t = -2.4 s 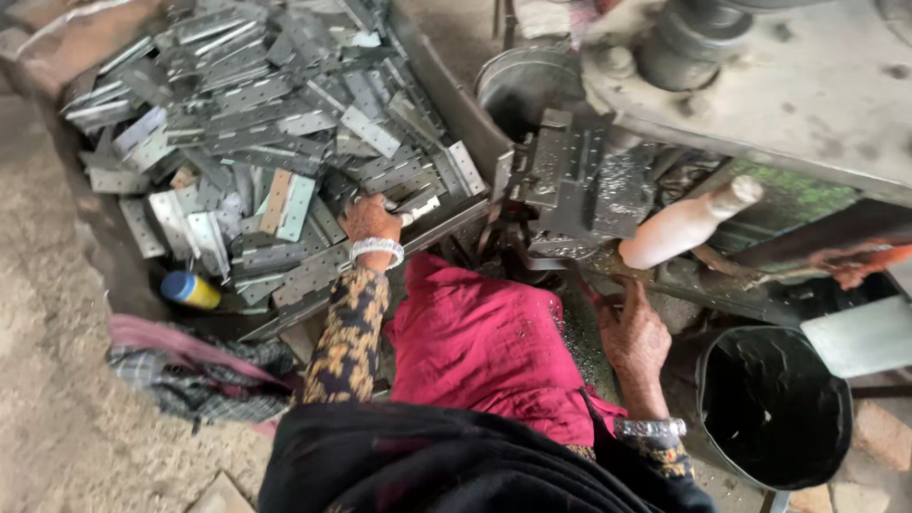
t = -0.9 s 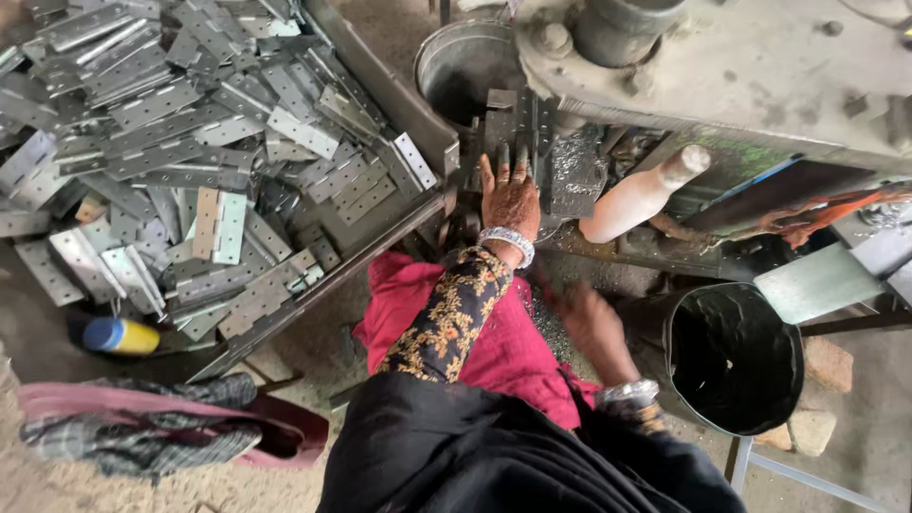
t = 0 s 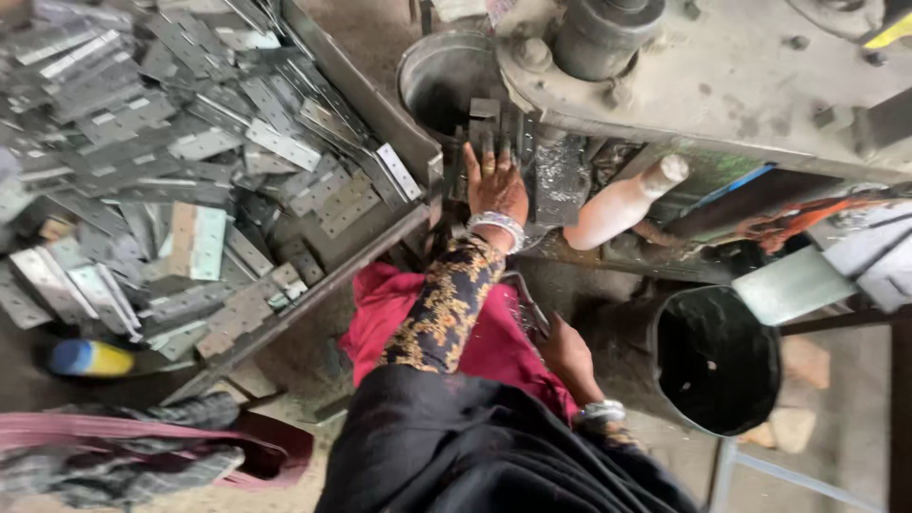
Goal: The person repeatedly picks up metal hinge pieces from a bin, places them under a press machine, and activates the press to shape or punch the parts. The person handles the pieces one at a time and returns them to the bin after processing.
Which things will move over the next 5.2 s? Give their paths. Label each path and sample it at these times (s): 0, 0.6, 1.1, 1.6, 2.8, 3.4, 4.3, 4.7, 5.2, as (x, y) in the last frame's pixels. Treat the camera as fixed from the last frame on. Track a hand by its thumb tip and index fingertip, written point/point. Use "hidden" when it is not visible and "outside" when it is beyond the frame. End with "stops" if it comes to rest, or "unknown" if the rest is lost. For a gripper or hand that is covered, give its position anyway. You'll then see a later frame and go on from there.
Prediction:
metal press lever handle: (533, 309) (539, 290) (531, 294) (538, 304) (533, 305) (535, 287) (548, 287) (545, 275) (541, 272)
steel hinge: (502, 143) (538, 186) (500, 194) (499, 169) (500, 160) (501, 144) hidden hidden hidden
left hand: (516, 173)/(510, 153) (531, 204)/(544, 183) (512, 227)/(502, 220) (516, 207)/(502, 191) (511, 201)/(510, 183) (517, 184)/(512, 166) (513, 191)/(504, 176) (378, 194)/(326, 148) (353, 202)/(350, 182)
right hand: (532, 319)/(546, 309) (539, 279)/(556, 263) (526, 302)/(548, 282) (533, 313)/(545, 309) (527, 318)/(548, 315) (534, 308)/(553, 297) (556, 307)/(574, 286) (564, 260)/(580, 245) (559, 276)/(574, 248)

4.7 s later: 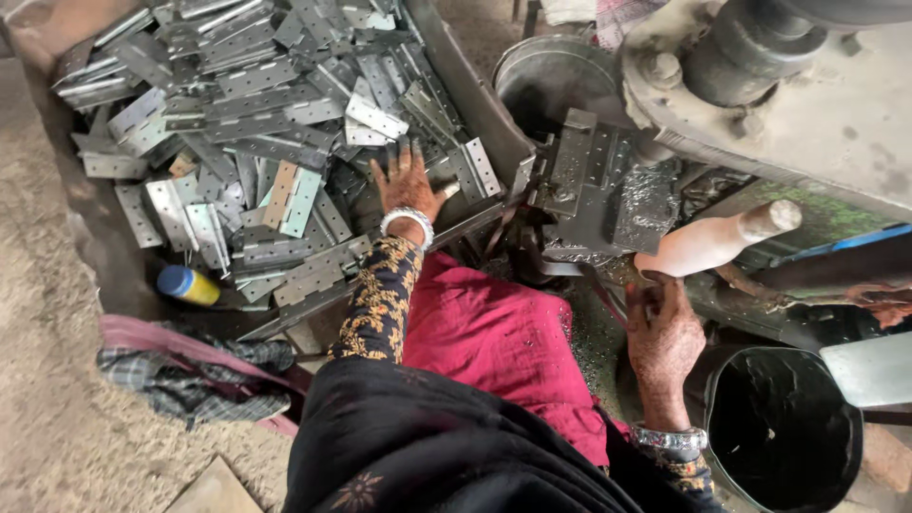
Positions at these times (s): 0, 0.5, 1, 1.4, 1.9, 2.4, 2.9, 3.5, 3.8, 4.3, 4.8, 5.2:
metal press lever handle: (606, 296) (601, 293) (592, 291) (587, 288) (592, 293) (583, 303) (584, 312) (581, 325) (582, 317) (580, 326) (601, 300) (600, 303)
steel hinge: (432, 188) (431, 188) (427, 176) (465, 178) (581, 190) (588, 183) (585, 185) (586, 179) (591, 163) (593, 153) (587, 245) (595, 198)
left hand: (453, 183)/(414, 131) (427, 187)/(429, 167) (422, 174)/(420, 165) (452, 183)/(458, 174) (567, 199)/(572, 172) (597, 217)/(579, 187) (583, 224)/(581, 207) (584, 217)/(583, 198) (585, 197)/(582, 183) (593, 190)/(591, 176) (555, 253)/(568, 244) (592, 232)/(578, 226)
right hand: (629, 285)/(649, 274) (619, 301)/(641, 275) (603, 293)/(623, 279) (593, 294)/(615, 282) (595, 297)/(618, 287) (580, 320)/(606, 297) (588, 332)/(610, 319) (573, 338)/(595, 336) (582, 330)/(604, 327) (574, 340)/(596, 339) (607, 293)/(634, 268) (594, 312)/(623, 286)

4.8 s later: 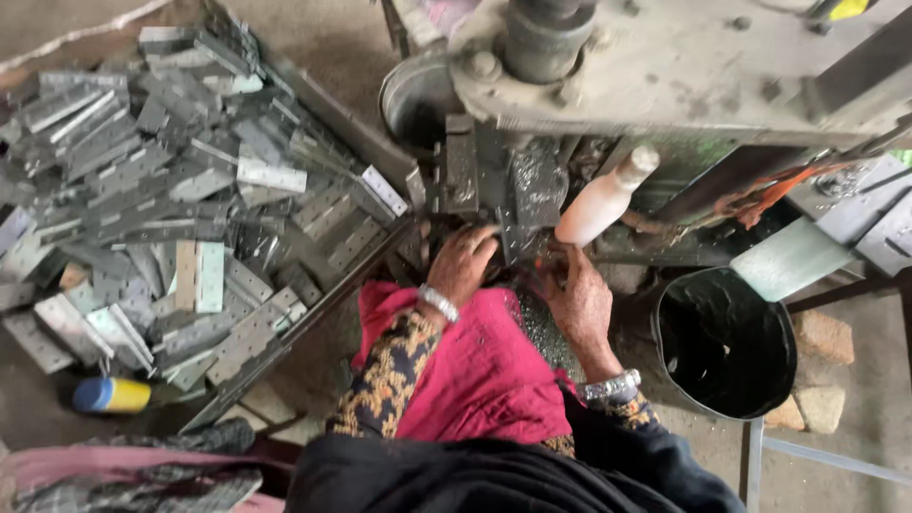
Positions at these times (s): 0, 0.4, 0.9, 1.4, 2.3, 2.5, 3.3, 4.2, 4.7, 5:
metal press lever handle: (539, 281) (542, 283) (537, 304) (536, 304) (539, 308) (539, 298) (546, 293) (543, 278) (544, 282) (545, 286)
steel hinge: (503, 235) (499, 189) (493, 184) (496, 177) (494, 173) (493, 159) hidden hidden hidden hidden
steel hinge: (353, 242) (353, 242) (353, 242) (353, 242) (353, 242) (353, 242) (353, 242) (348, 234) (494, 201) (485, 183)
left hand: (488, 250)/(496, 239) (514, 221)/(501, 220) (517, 214)/(494, 192) (511, 207)/(495, 183) (506, 205)/(499, 191) (506, 190)/(494, 172) (453, 231)/(449, 220) (362, 226)/(338, 211) (523, 236)/(503, 204) (518, 216)/(499, 199)
right hand: (542, 272)/(558, 242) (540, 293)/(558, 262) (535, 321)/(554, 314) (536, 319)/(560, 325) (539, 317)/(558, 327) (539, 310)/(556, 312) (555, 304)/(572, 285) (549, 285)/(562, 262) (531, 292)/(550, 260) (539, 300)/(556, 277)

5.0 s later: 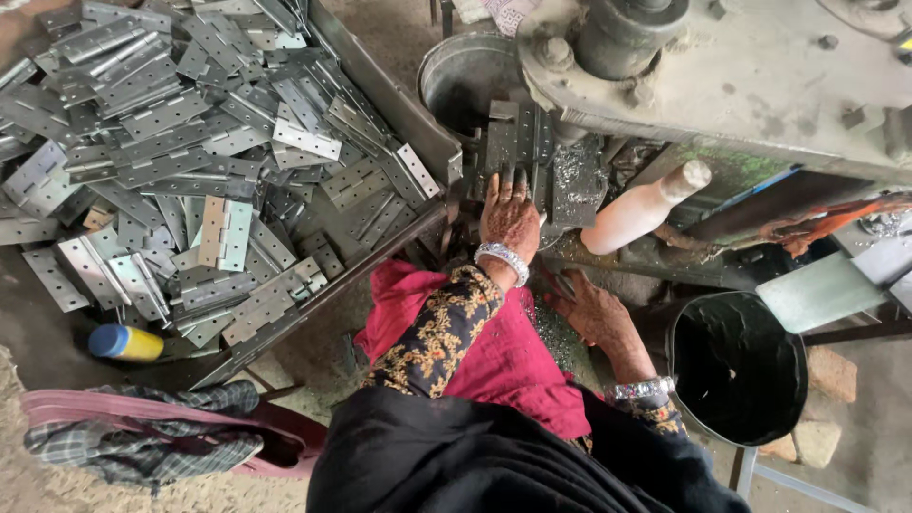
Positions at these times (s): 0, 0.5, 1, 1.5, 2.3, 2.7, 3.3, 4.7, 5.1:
metal press lever handle: (560, 285) (563, 295) (552, 305) (552, 308) (566, 282) (563, 290) (553, 291) (552, 304) (565, 286)
steel hinge: (520, 174) (526, 171) (527, 140) (528, 144) (533, 181) (529, 184) (519, 180) (531, 145) hidden
left hand: (543, 212)/(526, 191) (539, 197)/(529, 182) (539, 186)/(530, 160) (538, 177)/(533, 156) (556, 199)/(551, 214) (548, 220)/(529, 205) (529, 217)/(519, 197) (539, 186)/(530, 160) (444, 216)/(435, 207)
right hand: (552, 298)/(571, 278) (554, 300)/(570, 303) (552, 308)/(567, 315) (547, 325)/(562, 326) (567, 280)/(582, 266) (553, 289)/(572, 268) (548, 306)/(571, 306) (554, 314)/(563, 314) (577, 282)/(592, 260)

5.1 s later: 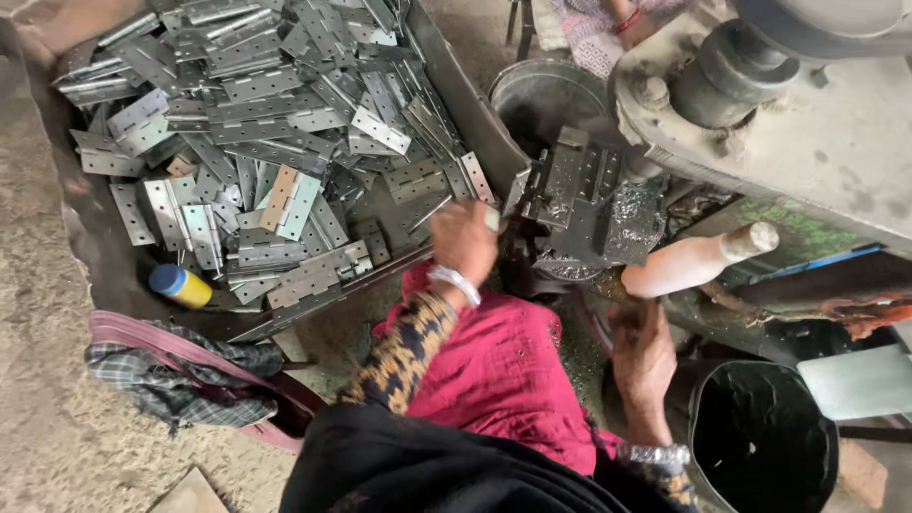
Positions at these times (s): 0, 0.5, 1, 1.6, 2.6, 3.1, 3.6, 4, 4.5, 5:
metal press lever handle: (594, 321) (592, 304) (584, 310) (571, 335) (571, 334) (574, 325) (591, 324) (579, 323) (576, 332) (576, 338)
steel hinge: (416, 180) (412, 181) (536, 217) (575, 195) (573, 177) (579, 166) (593, 195) (567, 216) (576, 197) (576, 199)
left hand: (487, 227)/(481, 217) (423, 189)/(393, 176) (523, 232)/(541, 219) (580, 237)/(569, 212) (578, 225)/(577, 199) (585, 213)/(578, 193) (601, 230)/(597, 220) (564, 254)/(562, 239) (588, 235)/(571, 212) (581, 242)/(572, 225)
right hand: (607, 319)/(627, 301) (611, 300)/(632, 290) (597, 308)/(616, 294) (564, 345)/(583, 345) (560, 346)/(578, 349) (568, 341)/(589, 331) (591, 318)/(611, 304) (569, 337)/(595, 329) (570, 345)/(589, 358) (566, 349)/(586, 359)

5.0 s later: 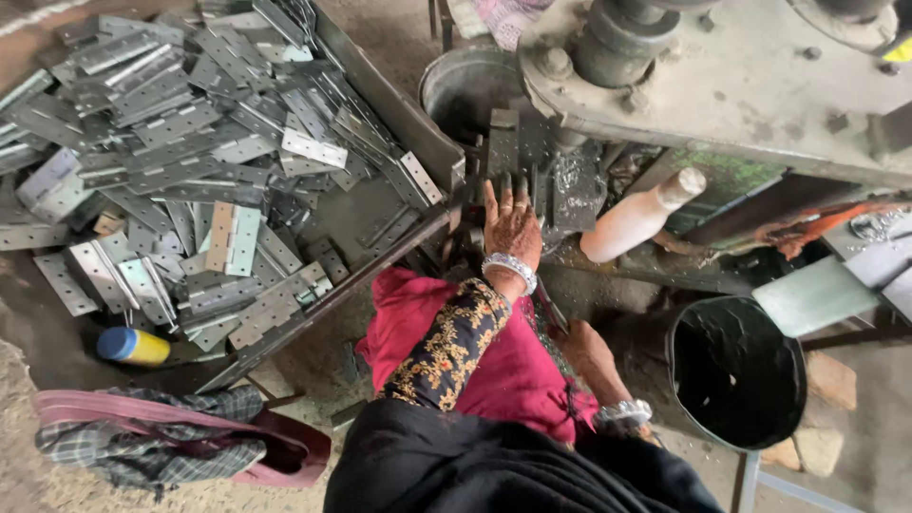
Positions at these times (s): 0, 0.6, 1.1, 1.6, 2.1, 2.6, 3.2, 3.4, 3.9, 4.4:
metal press lever handle: (553, 312) (548, 299) (546, 316) (561, 286) (555, 284) (555, 283) (555, 293) (556, 292) (551, 311) (556, 307)
steel hinge: (522, 178) (522, 160) (522, 148) hidden hidden hidden hidden hidden hidden hidden
steel hinge: (389, 228) (389, 228) (389, 228) (386, 224) (397, 215) (407, 205) (525, 209) (524, 197) (520, 183) (522, 182)
left hand: (537, 219)/(526, 204) (531, 195)/(523, 182) (531, 183)/(523, 166) (401, 220)/(375, 194) (401, 227)/(386, 203) (409, 219)/(398, 202) (542, 240)/(516, 216) (540, 229)/(525, 219) (533, 217)/(522, 200) (540, 217)/(530, 200)
right hand: (546, 324)/(567, 330) (555, 313)/(566, 313) (547, 324)/(568, 326) (571, 276)/(590, 257) (565, 281)/(582, 264) (560, 282)/(577, 265) (552, 290)/(572, 273) (552, 290)/(571, 274) (543, 322)/(562, 319) (553, 316)/(573, 309)

